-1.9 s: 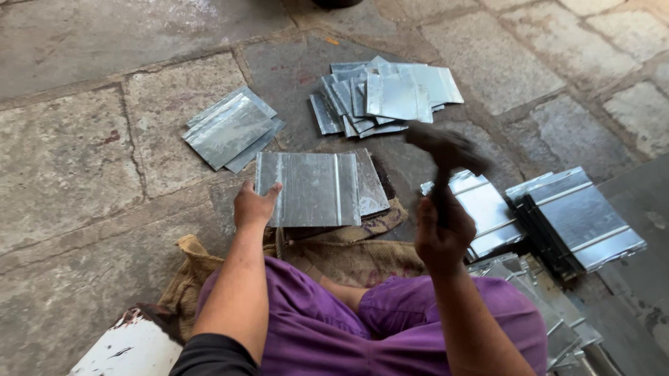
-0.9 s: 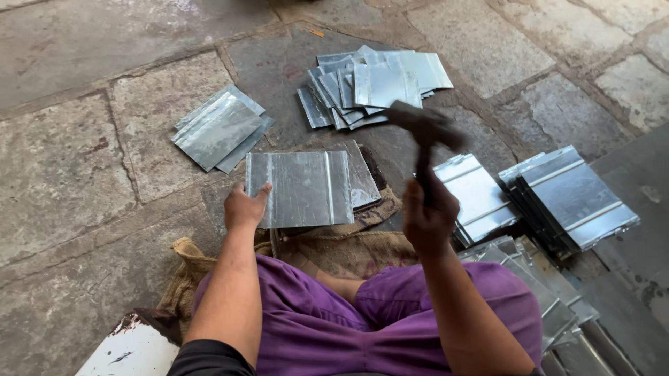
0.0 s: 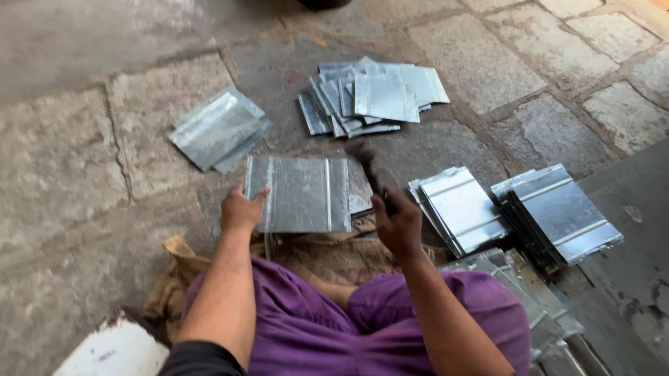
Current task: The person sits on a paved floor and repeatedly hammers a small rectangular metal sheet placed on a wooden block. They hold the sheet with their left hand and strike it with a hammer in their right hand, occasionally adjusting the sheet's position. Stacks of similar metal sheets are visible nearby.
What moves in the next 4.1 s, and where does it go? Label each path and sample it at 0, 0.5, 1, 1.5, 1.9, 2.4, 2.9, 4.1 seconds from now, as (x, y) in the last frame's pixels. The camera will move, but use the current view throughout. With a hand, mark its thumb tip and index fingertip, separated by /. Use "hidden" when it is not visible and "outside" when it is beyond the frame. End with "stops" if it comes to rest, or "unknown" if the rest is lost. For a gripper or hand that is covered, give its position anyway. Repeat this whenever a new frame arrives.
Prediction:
ball-peen hammer: (372, 178) (372, 170) (436, 146) (404, 194) (578, 187) (426, 159) (370, 198) (362, 208)
ribbed rectangular metal sheet: (298, 194) (298, 190) (294, 179) (291, 178) (296, 179) (297, 180) (298, 183) (304, 187)
right hand: (376, 197)/(380, 193) (373, 194)/(373, 192) (434, 191)/(433, 198) (373, 231)/(377, 221) (499, 198)/(507, 180) (411, 203)/(411, 197) (380, 230)/(383, 224) (373, 229)/(373, 229)

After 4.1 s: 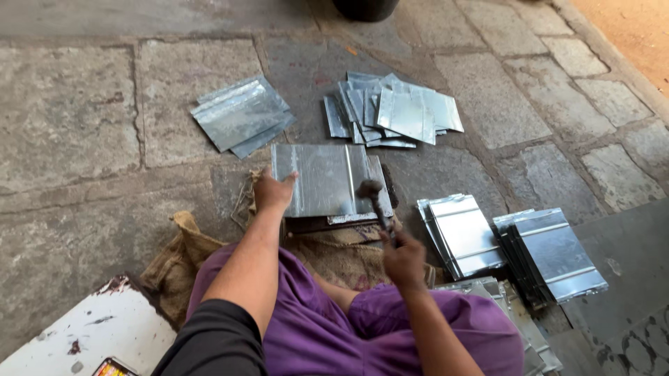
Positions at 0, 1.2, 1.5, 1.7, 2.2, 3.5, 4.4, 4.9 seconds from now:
ball-peen hammer: (378, 211) (379, 210) (584, 248) (389, 209) (556, 267) (424, 203) (426, 162) (393, 190)
right hand: (385, 233)/(385, 232) (389, 225)/(391, 223) (492, 228)/(492, 213) (392, 233)/(391, 227) (431, 218)/(434, 209) (399, 227)/(398, 224) (423, 208)/(424, 194) (393, 216)/(394, 223)

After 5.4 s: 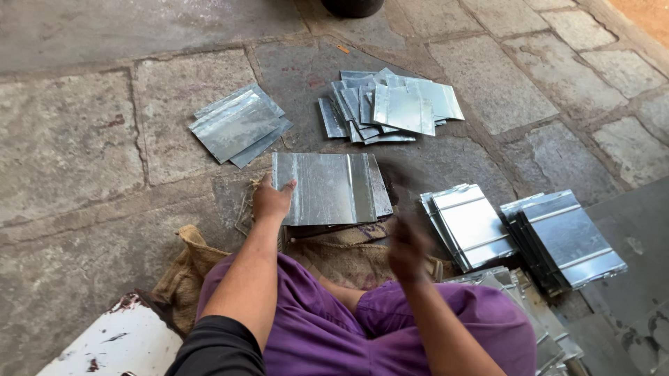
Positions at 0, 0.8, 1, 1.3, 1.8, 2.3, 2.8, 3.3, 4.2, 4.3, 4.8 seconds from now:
ball-peen hammer: (402, 193) (384, 180) (505, 121) (394, 190) (593, 231) (510, 127) (419, 145) (379, 177) (501, 128) (551, 202) (471, 133)
left hand: (295, 182)/(267, 176) (290, 182)/(274, 179) (294, 182)/(273, 176) (296, 182)/(273, 175) (295, 179)/(270, 173) (300, 182)/(272, 173) (298, 184)/(274, 171) (296, 184)/(270, 173) (296, 186)/(279, 178) stops
right hand: (391, 223)/(391, 219) (389, 208)/(388, 209) (477, 189)/(467, 181) (400, 224)/(393, 228) (476, 218)/(473, 204) (477, 189)/(478, 174) (418, 185)/(412, 186) (385, 212)/(384, 212) (473, 186)/(460, 183) (473, 205)/(467, 196) (451, 185)/(449, 182)

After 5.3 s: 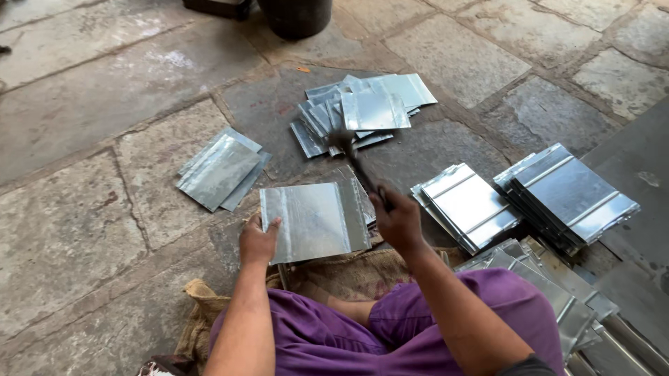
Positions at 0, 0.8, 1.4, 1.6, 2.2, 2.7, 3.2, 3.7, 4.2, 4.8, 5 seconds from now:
ball-peen hammer: (358, 167) (397, 144) (427, 170) (413, 173) (406, 180) (396, 226) (507, 256) (456, 223) (538, 208) (496, 173) (533, 263)
ribbed rectangular metal sheet: (313, 220) (299, 223) (299, 195) (300, 201) (296, 200) (305, 209) (302, 210) (303, 209) (304, 205) stops
left hand: (279, 218)/(271, 219) (262, 217)/(261, 216) (251, 215)/(229, 208) (270, 217)/(262, 225) (255, 210)/(245, 212) (282, 208)/(252, 218) (280, 210)/(248, 214) (279, 208)/(249, 213) (281, 207)/(252, 211) (280, 208)/(250, 213) (285, 206)/(249, 208)
right hand: (373, 198)/(374, 191) (397, 177)/(386, 178) (414, 180)/(413, 185) (401, 190)/(400, 193) (415, 197)/(409, 211) (405, 246)/(398, 244) (445, 244)/(425, 240) (440, 238)/(416, 248) (492, 228)/(466, 223) (464, 219)/(449, 212) (445, 246)/(428, 233)

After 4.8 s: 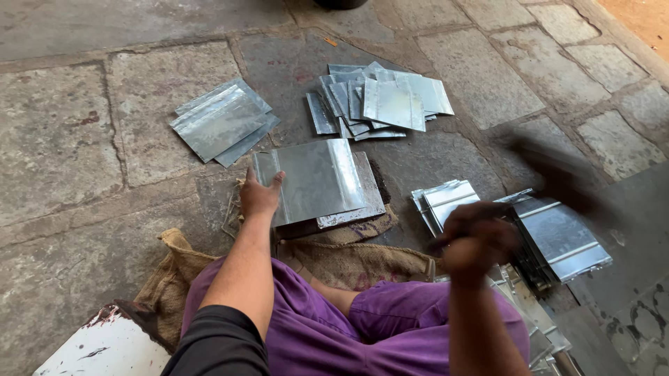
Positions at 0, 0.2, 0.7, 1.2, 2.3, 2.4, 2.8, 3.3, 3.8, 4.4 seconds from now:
ball-peen hammer: (528, 195) (544, 285) (582, 258) (527, 186) (388, 187) (436, 177) (370, 210) (423, 203) (541, 215) (498, 212)
ribbed rectangular metal sheet: (308, 181) (311, 183) (314, 187) (314, 188) (317, 190) (318, 194) (316, 188) (317, 193) stops
left hand: (285, 174)/(248, 171) (290, 173)/(250, 165) (291, 177)/(252, 167) (290, 177)/(254, 167) (291, 180)/(261, 174) (292, 180)/(261, 173) (290, 180)/(260, 177) (290, 181)/(261, 178) (288, 183)/(265, 183) (285, 183)/(258, 181)
right hand: (484, 230)/(468, 220) (461, 252)/(444, 236) (519, 263)/(490, 236) (480, 220)/(465, 226) (400, 220)/(397, 217) (441, 217)/(434, 204) (382, 236)/(379, 233) (414, 231)/(403, 227) (465, 231)/(461, 220) (432, 226)/(430, 214)

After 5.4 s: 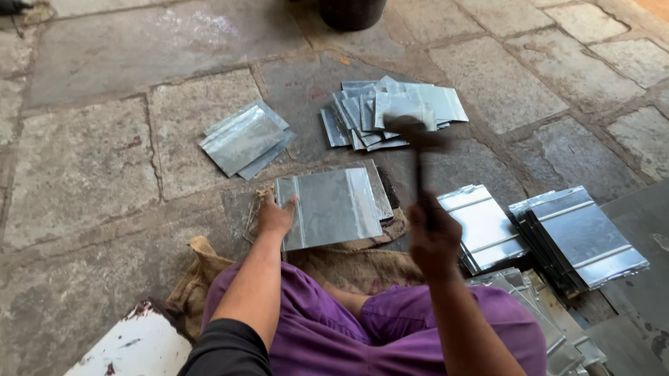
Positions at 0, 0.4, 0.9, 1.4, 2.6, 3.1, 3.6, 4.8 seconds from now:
ball-peen hammer: (419, 165) (380, 185) (369, 194) (371, 181) (364, 181) (384, 169) (377, 190) (386, 198)
ribbed rectangular metal sheet: (327, 208) (327, 208) (325, 207) (323, 209) (314, 210) (319, 200) (318, 199) (315, 190)
left hand: (297, 195)/(270, 193) (294, 196)/(265, 190) (294, 199)/(266, 194) (293, 198)/(266, 196) (282, 193)/(261, 194) (282, 189)/(262, 191) (278, 188)/(260, 191) (271, 182)/(259, 189)
right hand: (414, 210)/(416, 198) (387, 213)/(393, 207) (382, 216)/(385, 209) (377, 208)/(381, 197) (373, 205)/(380, 197) (386, 211)/(386, 209) (374, 218)/(376, 214) (386, 231)/(386, 225)

